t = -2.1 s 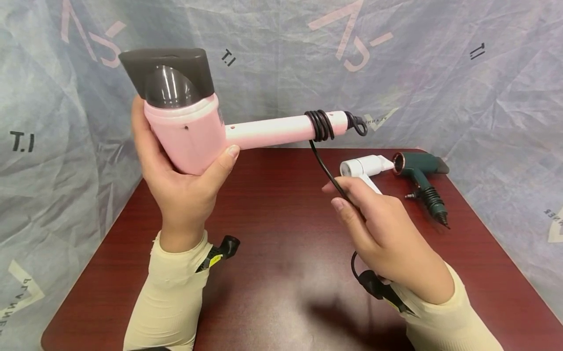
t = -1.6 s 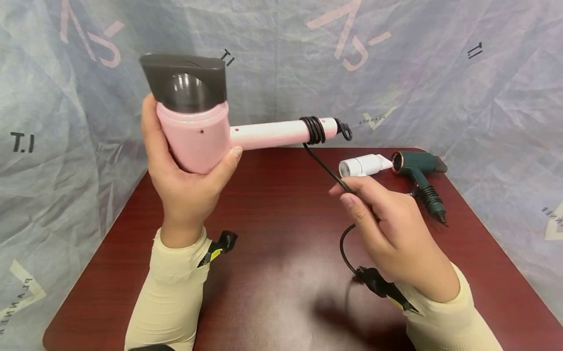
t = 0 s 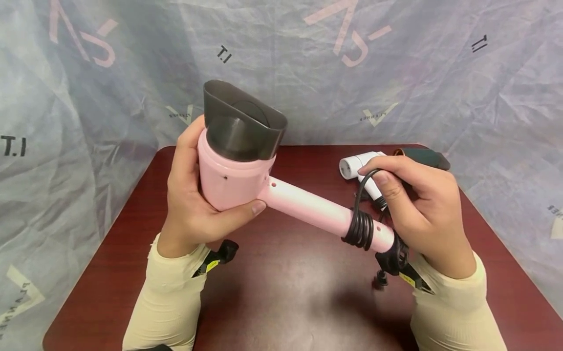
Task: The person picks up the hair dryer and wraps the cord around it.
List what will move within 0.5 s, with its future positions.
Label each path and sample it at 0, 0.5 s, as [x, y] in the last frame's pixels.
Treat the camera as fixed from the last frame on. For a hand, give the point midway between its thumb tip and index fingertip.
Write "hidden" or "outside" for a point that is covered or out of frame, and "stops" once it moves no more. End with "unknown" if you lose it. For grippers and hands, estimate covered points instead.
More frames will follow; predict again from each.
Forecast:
right hand: [371, 173] [359, 179]

